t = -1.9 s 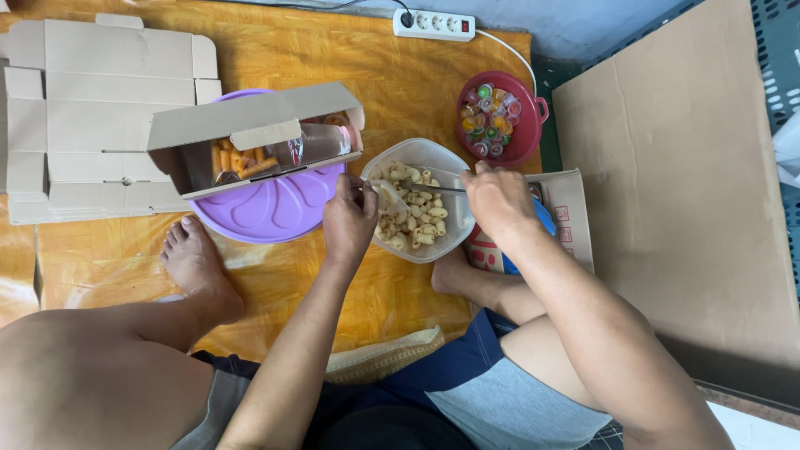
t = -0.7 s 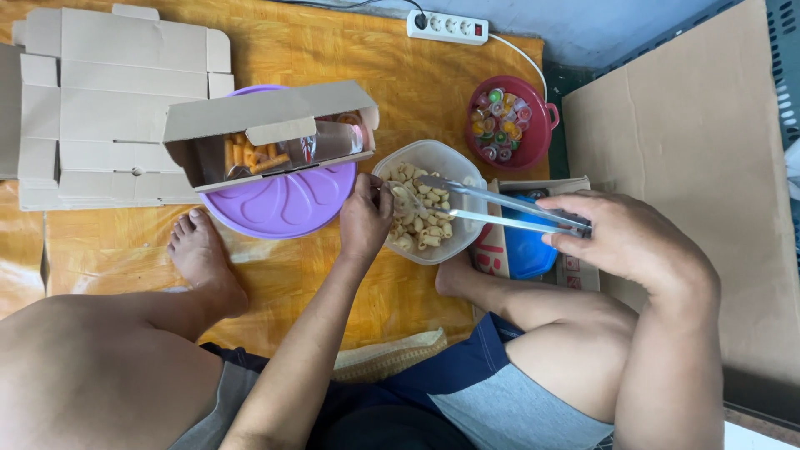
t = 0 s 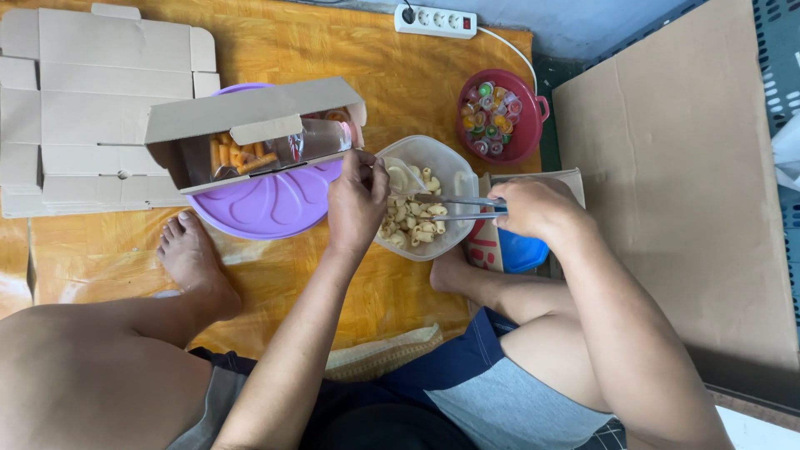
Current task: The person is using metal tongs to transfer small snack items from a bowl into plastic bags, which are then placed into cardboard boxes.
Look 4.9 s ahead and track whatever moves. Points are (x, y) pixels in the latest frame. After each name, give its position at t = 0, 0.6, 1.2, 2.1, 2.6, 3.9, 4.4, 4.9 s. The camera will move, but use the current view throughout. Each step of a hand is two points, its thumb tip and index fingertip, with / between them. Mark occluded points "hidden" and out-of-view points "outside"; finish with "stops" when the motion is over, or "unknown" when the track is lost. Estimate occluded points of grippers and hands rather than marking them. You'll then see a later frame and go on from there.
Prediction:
metal tongs: (465, 207) (443, 209) (509, 184) (507, 196) (485, 200) (440, 212) (446, 209) (444, 207)
small clear zip bag of snacks: (399, 183) (399, 184) (400, 186) (397, 197) (409, 197) (404, 182) stops
left hand: (380, 165)/(376, 165) (381, 170)/(377, 169) (379, 173)/(374, 178) (378, 174)/(376, 181) (394, 182)/(389, 184) (379, 169)/(383, 165) stops
right hand: (496, 220)/(490, 196) (462, 219)/(451, 198) (550, 204)/(541, 183) (547, 224)/(536, 190) (528, 223)/(518, 193) (453, 218)/(451, 205) (467, 218)/(465, 200) (463, 218)/(460, 201)

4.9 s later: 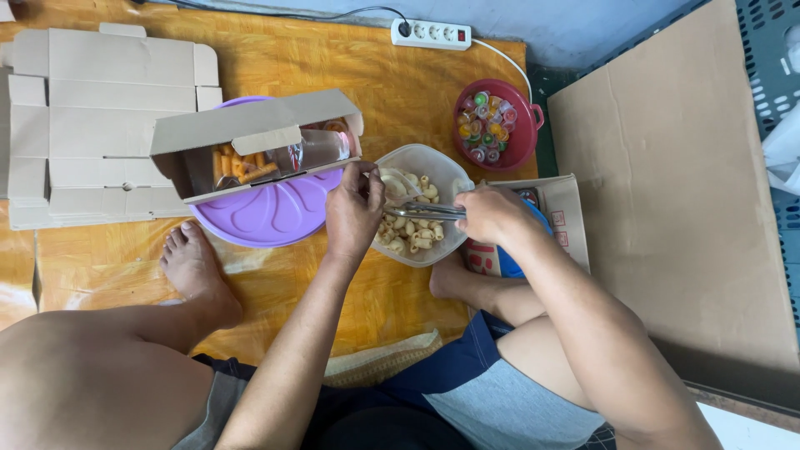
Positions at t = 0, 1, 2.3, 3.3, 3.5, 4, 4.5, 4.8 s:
metal tongs: (440, 212) (486, 203) (453, 210) (473, 202) (504, 197) (513, 199) (402, 61) (483, 7)
small clear zip bag of snacks: (396, 189) (394, 204) (392, 190) (391, 187) (390, 190) (393, 192) (435, 184) (456, 218)
left hand: (373, 177)/(377, 172) (373, 187)/(380, 186) (370, 176)/(375, 174) (368, 178)/(374, 175) (369, 179)/(374, 180) (375, 177)/(378, 181) (426, 146)/(429, 142) (452, 214)/(450, 166)
right hand: (458, 223)/(455, 206) (526, 225)/(517, 200) (482, 221)/(476, 199) (508, 210)/(504, 193) (549, 221)/(539, 196) (550, 231)/(541, 196) (441, 168)/(457, 172) (483, 172)/(488, 173)

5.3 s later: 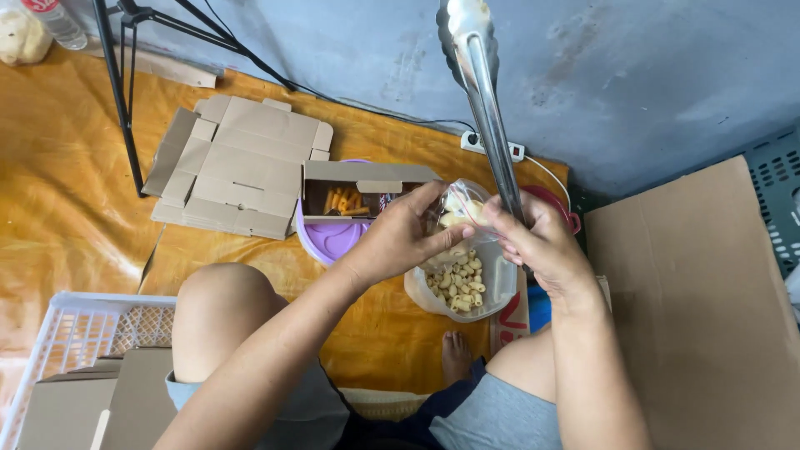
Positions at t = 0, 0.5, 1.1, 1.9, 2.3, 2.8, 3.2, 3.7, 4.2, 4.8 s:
metal tongs: (489, 115) (463, 121) (450, 120) (490, 118) (482, 122) (473, 115) (491, 115) (426, 141) (510, 124) (565, 211)
small clear zip bag of snacks: (458, 215) (448, 232) (439, 223) (434, 222) (436, 224) (439, 220) (438, 219) (432, 223) (438, 220) (215, 212)
left hand: (468, 236)/(459, 199) (456, 235)/(451, 203) (448, 234)/(444, 206) (448, 227)/(437, 197) (450, 227)/(439, 195) (451, 227)/(441, 190) (448, 224)/(445, 199) (450, 217)/(446, 195) (445, 204)/(443, 199) (180, 189)/(170, 177)
right hand: (486, 209)/(488, 215) (473, 230)/(470, 213) (460, 214)/(462, 216) (475, 199)/(474, 205) (468, 205)/(475, 206) (468, 208)/(471, 200) (476, 209)/(481, 201) (457, 211)/(463, 209) (493, 195)/(499, 206) (571, 228)/(558, 243)

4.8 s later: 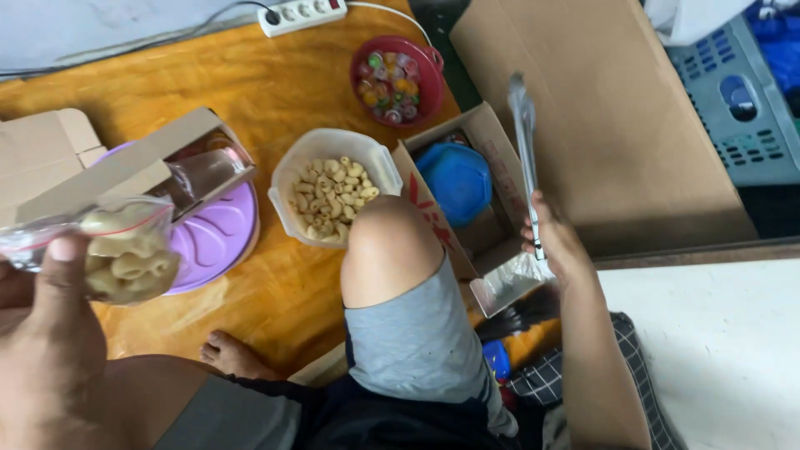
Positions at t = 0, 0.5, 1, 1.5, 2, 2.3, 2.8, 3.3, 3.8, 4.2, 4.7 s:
small clear zip bag of snacks: (122, 250) (201, 232) (296, 228) (343, 246) (345, 237) (341, 242) (336, 240) (343, 233) (353, 231) (351, 229) (357, 234)
left hand: (64, 236)/(59, 222) (170, 221)/(160, 217) (298, 212)/(290, 199) (355, 234)/(350, 221) (345, 211)/(348, 206) (350, 213)/(352, 210) (337, 209)/(341, 206) (333, 211)/(334, 200) (335, 211)/(335, 201) (325, 211)/(325, 210) (331, 223)/(330, 214)
right hand: (536, 190)/(527, 207) (501, 254)/(511, 279) (471, 213)/(480, 198) (355, 244)/(362, 218) (379, 221)/(380, 218) (357, 234)/(365, 215) (365, 226)/(356, 216) (379, 211)/(374, 206) (390, 210)/(389, 190) stops

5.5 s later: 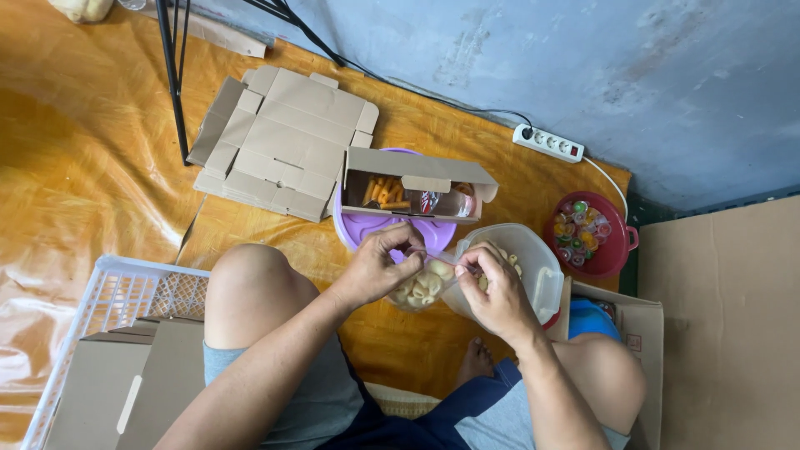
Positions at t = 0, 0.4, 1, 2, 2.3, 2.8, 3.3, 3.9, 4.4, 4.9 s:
small clear zip bag of snacks: (424, 281) (422, 271) (395, 194) (414, 203) stops
long cardboard snack box with lid: (416, 185) (416, 185) (416, 185) (416, 185) (416, 185) (421, 186) (415, 185) (416, 188) (428, 187) (433, 188)
left hand: (423, 257)/(421, 255) (411, 258)/(409, 251) (370, 195)/(366, 196) (402, 239)/(394, 203) (394, 226)/(391, 201) (362, 174)/(355, 154) (357, 195)/(358, 173) (408, 230)/(388, 170) (408, 196)/(395, 171) (405, 188)/(398, 167)
right hand: (459, 267)/(462, 268) (453, 253)/(453, 244) (470, 238)/(471, 228) (484, 239)/(482, 232) (506, 229)/(504, 220) (503, 200)/(509, 182) (486, 198)/(484, 191) (476, 211)/(477, 199) (491, 194)/(493, 179) (498, 191)/(500, 171)

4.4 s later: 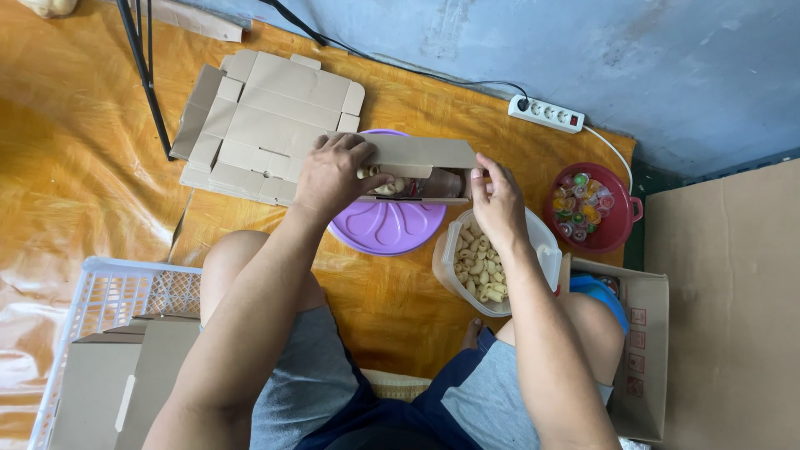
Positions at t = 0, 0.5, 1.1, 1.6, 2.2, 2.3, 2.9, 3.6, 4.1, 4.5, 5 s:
left hand: (389, 180)/(374, 153) (384, 171)/(375, 149) (380, 196)/(379, 178) (377, 201)/(379, 183) (358, 165)/(320, 153) (355, 176)/(324, 164) (360, 177)/(319, 148) (346, 201)/(322, 151) (339, 199)/(321, 148) (365, 206)/(332, 146) (383, 215)/(374, 155)
right hand: (475, 172)/(478, 156) (483, 168)/(484, 147) (470, 192)/(474, 173) (457, 201)/(470, 180) (450, 193)/(461, 174) (444, 194)/(460, 175) (423, 201)/(450, 174) (426, 199)/(432, 178) (424, 200)/(421, 186) (420, 200)/(418, 187) (417, 200)/(416, 190)

